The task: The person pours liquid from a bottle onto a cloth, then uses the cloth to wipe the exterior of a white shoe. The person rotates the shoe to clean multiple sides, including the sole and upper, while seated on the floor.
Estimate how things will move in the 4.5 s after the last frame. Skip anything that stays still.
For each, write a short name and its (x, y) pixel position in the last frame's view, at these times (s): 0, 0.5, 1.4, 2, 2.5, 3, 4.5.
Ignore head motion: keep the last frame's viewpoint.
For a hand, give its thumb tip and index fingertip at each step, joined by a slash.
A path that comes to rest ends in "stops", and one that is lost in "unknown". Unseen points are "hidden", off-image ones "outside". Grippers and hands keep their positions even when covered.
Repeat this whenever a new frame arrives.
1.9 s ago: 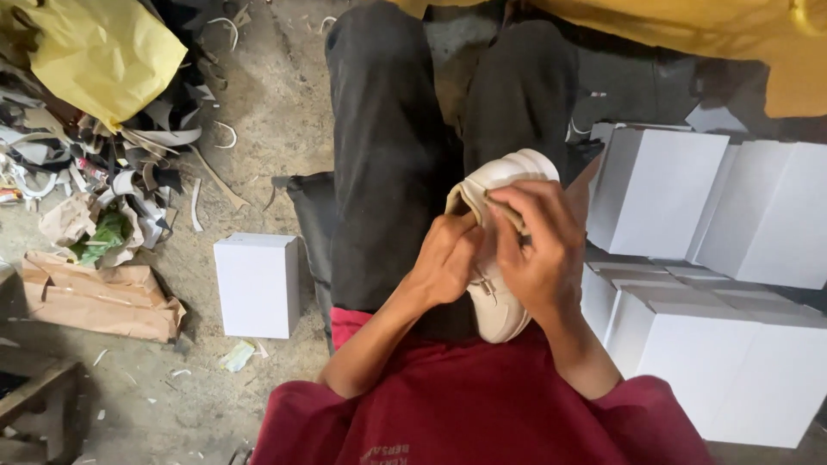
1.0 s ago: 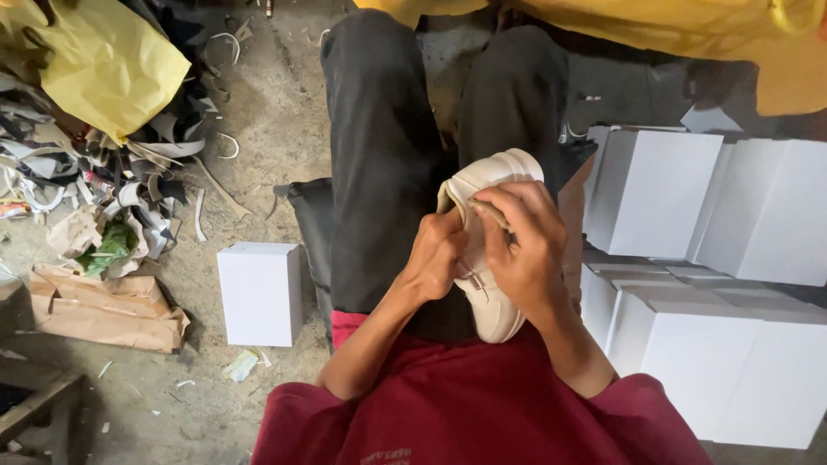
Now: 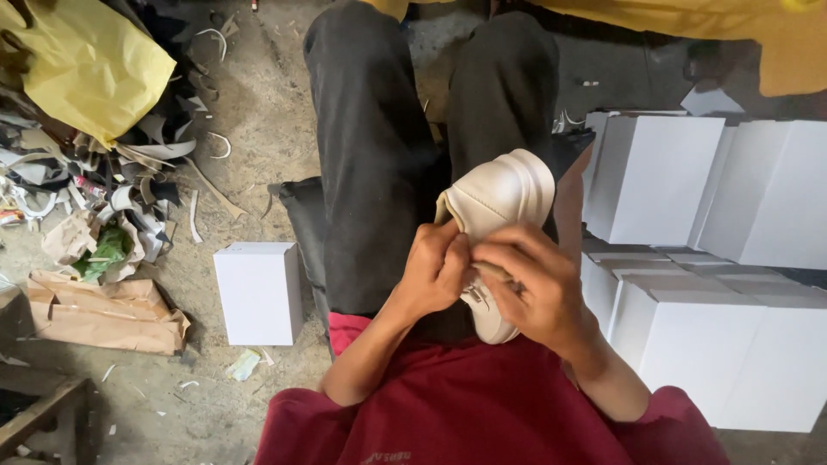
white velcro-strap shoe: (496, 243) (507, 243) (481, 200) (490, 181) (501, 176) (507, 175) (431, 153)
small folded tan cloth: (496, 273) (571, 245) (457, 332) (576, 243) (581, 253) (625, 205) (551, 207)
left hand: (463, 236)/(457, 264) (477, 253)/(469, 268) (471, 260)/(435, 270) (466, 266)/(452, 299) (547, 253)/(531, 269) (558, 238)/(549, 256) (508, 206)/(507, 232)
right hand: (477, 252)/(468, 257) (548, 232)/(546, 226) (455, 332)/(445, 329) (564, 243)/(558, 232) (554, 216)/(547, 227) (621, 182)/(606, 188) (536, 199)/(537, 193)

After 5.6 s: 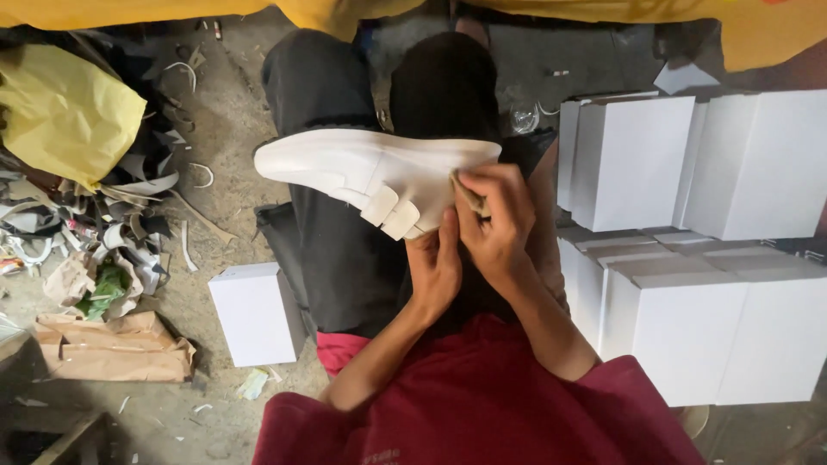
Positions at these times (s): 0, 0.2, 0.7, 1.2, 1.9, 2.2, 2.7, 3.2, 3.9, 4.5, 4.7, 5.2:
white velcro-strap shoe: (385, 176) (384, 177) (384, 171) (381, 197) (399, 170) (407, 163) (404, 171) (402, 191) (409, 188) (421, 185) stops
small folded tan cloth: (469, 194) (475, 212) (468, 200) (529, 267) (461, 259) (446, 234) (469, 211) (461, 220) (451, 232) (408, 247) (456, 248) (474, 217)
left hand: (452, 218)/(464, 200) (451, 216)/(459, 192) (445, 209)/(460, 185) (421, 256)/(449, 270) (427, 245)/(424, 279) (426, 244)/(419, 273) (415, 257)/(401, 288) (404, 251)/(372, 287) (405, 250)/(389, 283) (420, 256)/(404, 281) (415, 251)/(399, 282) (411, 250)/(392, 283)
right hand: (456, 175)/(456, 175) (461, 192)/(461, 192) (452, 178)/(454, 179) (510, 256)/(516, 253) (436, 255)/(441, 249) (428, 214)/(433, 217) (447, 200)/(451, 201) (393, 203)/(389, 204) (438, 223)/(440, 232) (395, 235)/(388, 238) (436, 240)/(431, 244) (453, 206)/(452, 207)

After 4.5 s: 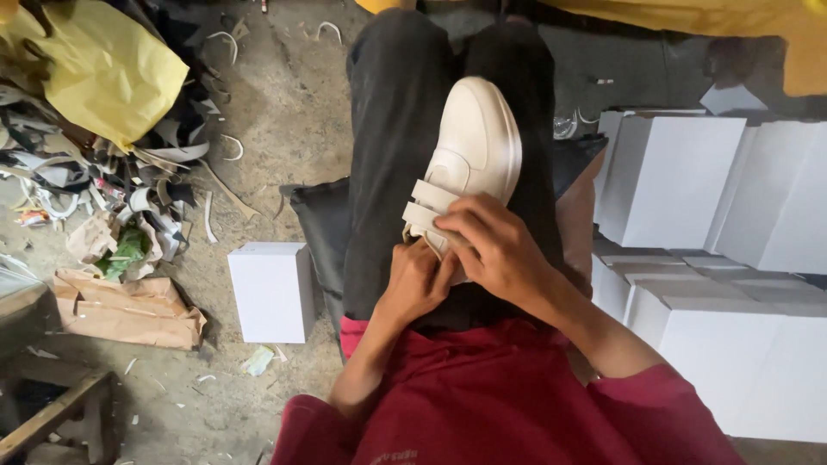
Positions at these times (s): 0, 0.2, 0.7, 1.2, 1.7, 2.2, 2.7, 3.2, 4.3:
small folded tan cloth: (454, 239) (501, 245) (523, 216) (502, 205) (476, 196) (488, 201) (498, 200) (482, 193) (498, 205)
right hand: (442, 225)/(434, 228) (481, 235)/(476, 239) (502, 203)/(501, 204) (494, 195)/(488, 199) (469, 184)/(470, 190) (480, 190)/(489, 196) (490, 187)/(496, 201) (472, 177)/(475, 192) (482, 190)/(486, 196)

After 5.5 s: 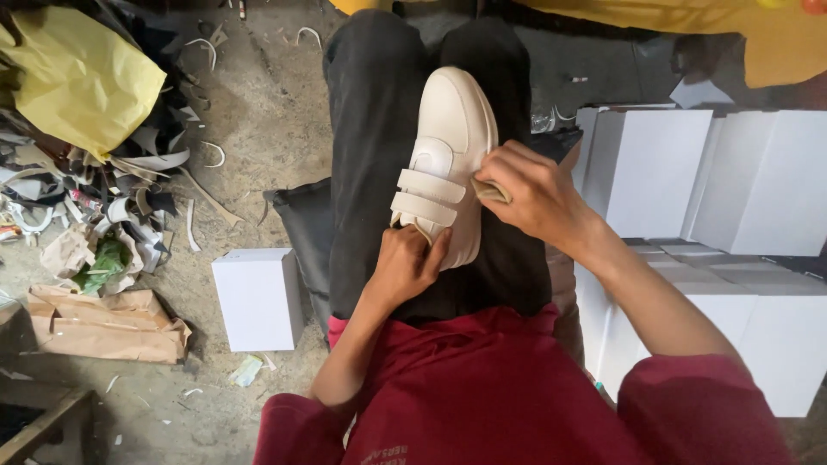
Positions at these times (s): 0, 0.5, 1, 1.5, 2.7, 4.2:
small folded tan cloth: (491, 191) (513, 185) (501, 189) (489, 181) (497, 200) (490, 192)
right hand: (473, 173)/(481, 184) (482, 177)/(493, 180) (474, 175)/(481, 179) (465, 173)/(480, 176) (478, 196)/(480, 193) (476, 183)/(488, 198)

